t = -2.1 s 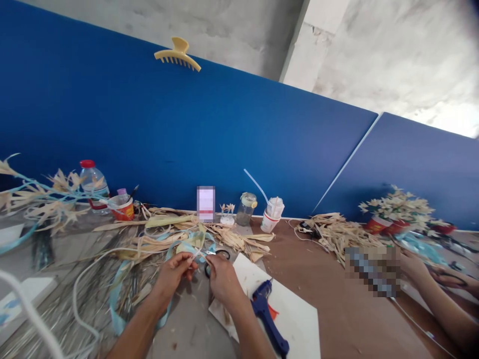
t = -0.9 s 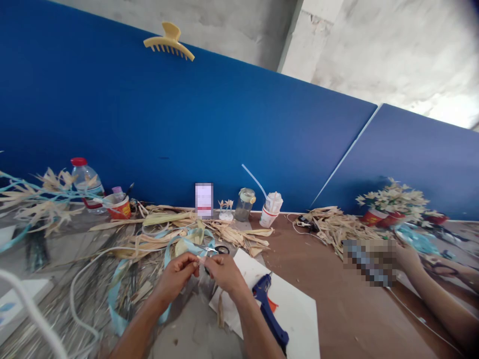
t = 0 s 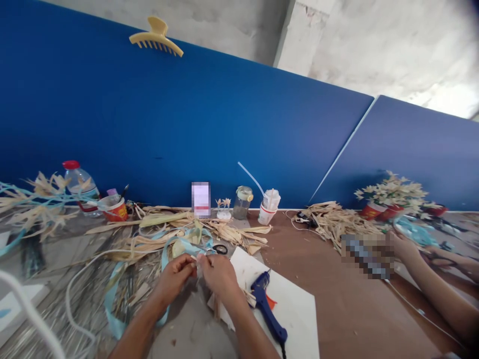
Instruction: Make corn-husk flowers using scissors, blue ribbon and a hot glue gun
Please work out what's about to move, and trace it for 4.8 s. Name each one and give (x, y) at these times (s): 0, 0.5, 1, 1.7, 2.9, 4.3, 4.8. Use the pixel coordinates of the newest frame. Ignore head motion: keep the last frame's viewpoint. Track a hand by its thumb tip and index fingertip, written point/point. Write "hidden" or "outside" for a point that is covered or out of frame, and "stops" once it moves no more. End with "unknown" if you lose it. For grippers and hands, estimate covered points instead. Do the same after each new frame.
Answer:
corn-husk flower on a thin stem: (208, 274) (225, 267) (207, 257) (205, 251) (204, 259) (203, 258) (212, 264)
left hand: (199, 263)/(196, 270) (196, 259)/(194, 264) (193, 257)/(193, 255) (192, 256)/(188, 255) (196, 264)/(196, 259) (195, 262)/(193, 259) (188, 256)/(184, 252)
right hand: (202, 254)/(202, 271) (223, 241)/(217, 263) (208, 254)/(203, 248) (211, 253)/(207, 249) (203, 250)/(199, 255) (201, 248)/(198, 255) (271, 296)/(268, 285)

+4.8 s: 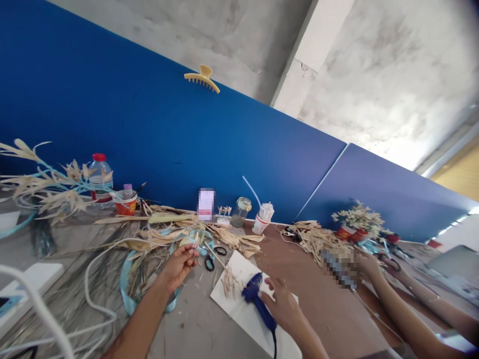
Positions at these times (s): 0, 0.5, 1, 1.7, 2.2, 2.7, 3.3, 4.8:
blue hot glue gun: (257, 297) (256, 295) (283, 264) (218, 263) stops
corn-husk flower on a thin stem: (218, 259) (219, 260) (219, 259) (202, 254) stops
right hand: (265, 291)/(262, 284) (262, 312)/(259, 297) (278, 277)/(263, 268) (214, 272)/(209, 273) (213, 272)/(210, 269) stops

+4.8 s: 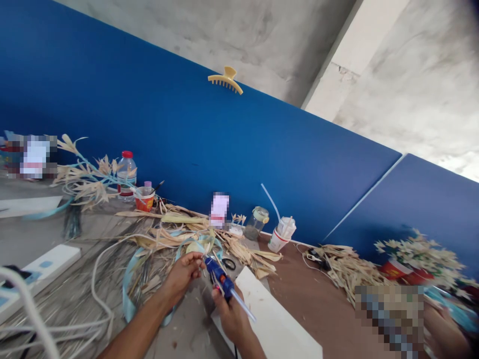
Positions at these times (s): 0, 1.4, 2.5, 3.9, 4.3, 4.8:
blue hot glue gun: (220, 280) (219, 280) (219, 281) (248, 284) (260, 311) (261, 322)
corn-husk flower on a thin stem: (206, 266) (206, 266) (205, 267) (222, 272) (223, 274) (223, 278)
right hand: (215, 288)/(213, 281) (214, 290)/(213, 284) (214, 290)/(213, 284) (243, 293)/(246, 294) (264, 328)/(261, 319) (208, 320)/(197, 319)

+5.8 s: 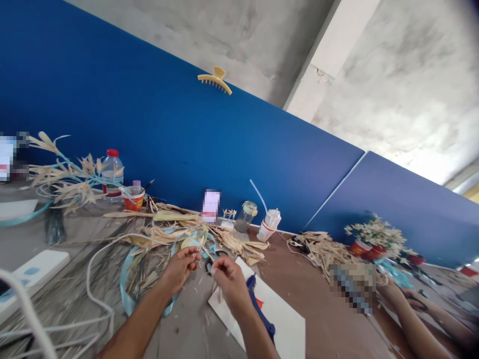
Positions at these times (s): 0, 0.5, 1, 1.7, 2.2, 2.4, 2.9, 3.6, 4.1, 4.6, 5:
corn-husk flower on a thin stem: (212, 259) (209, 255) (212, 258) (212, 259) (213, 261) (213, 261) (217, 269) (216, 269) (213, 266) stops
small corn-husk strip: (216, 279) (207, 254) (208, 255) (208, 253) (208, 250) (208, 250) (209, 250) (208, 252) (209, 250) stops
left hand: (200, 255)/(198, 251) (202, 253)/(199, 250) (205, 256)/(203, 252) (205, 255)/(202, 251) (206, 256)/(204, 253) (207, 256)/(204, 253) (208, 257)/(205, 254) (209, 258)/(206, 254) (208, 257)/(206, 254) (211, 259)/(208, 256) (211, 259)/(209, 257)
right hand: (213, 271)/(213, 271) (209, 259)/(209, 260) (209, 257)/(210, 259) (209, 259)/(208, 261) (208, 258)/(207, 260) (207, 259)/(206, 262) (207, 258)/(205, 260) (208, 260)/(201, 257) (210, 258)/(205, 261) (214, 255)/(209, 259) (215, 254)/(209, 258)

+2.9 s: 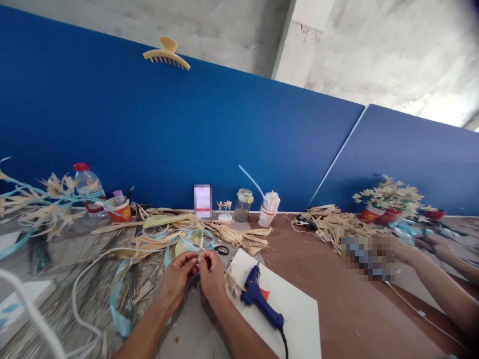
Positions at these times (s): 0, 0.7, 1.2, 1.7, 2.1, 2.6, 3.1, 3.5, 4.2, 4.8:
right hand: (202, 259)/(200, 261) (202, 261)/(194, 260) (205, 258)/(200, 262) (208, 254)/(204, 260) (209, 253)/(204, 258) (209, 252)/(204, 257) (210, 253)/(205, 256) (209, 254)/(205, 257) (210, 252)/(206, 256) (203, 260)/(201, 262)

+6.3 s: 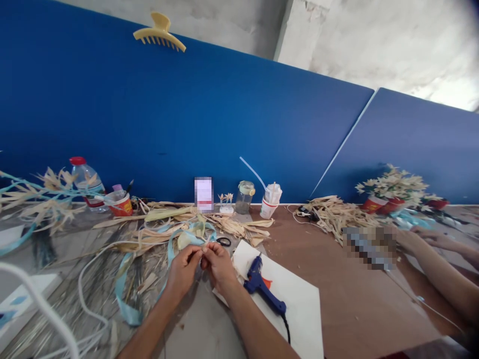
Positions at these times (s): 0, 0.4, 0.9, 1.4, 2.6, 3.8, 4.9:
small corn-husk strip: (205, 244) (205, 246) (206, 248) (204, 253) (199, 247) (183, 239) (182, 236)
left hand: (203, 251)/(206, 255) (203, 253)/(205, 256) (203, 254)/(205, 257) (202, 253)/(205, 255) (195, 245)/(195, 250) (187, 241)/(185, 245) (186, 240)/(184, 242)

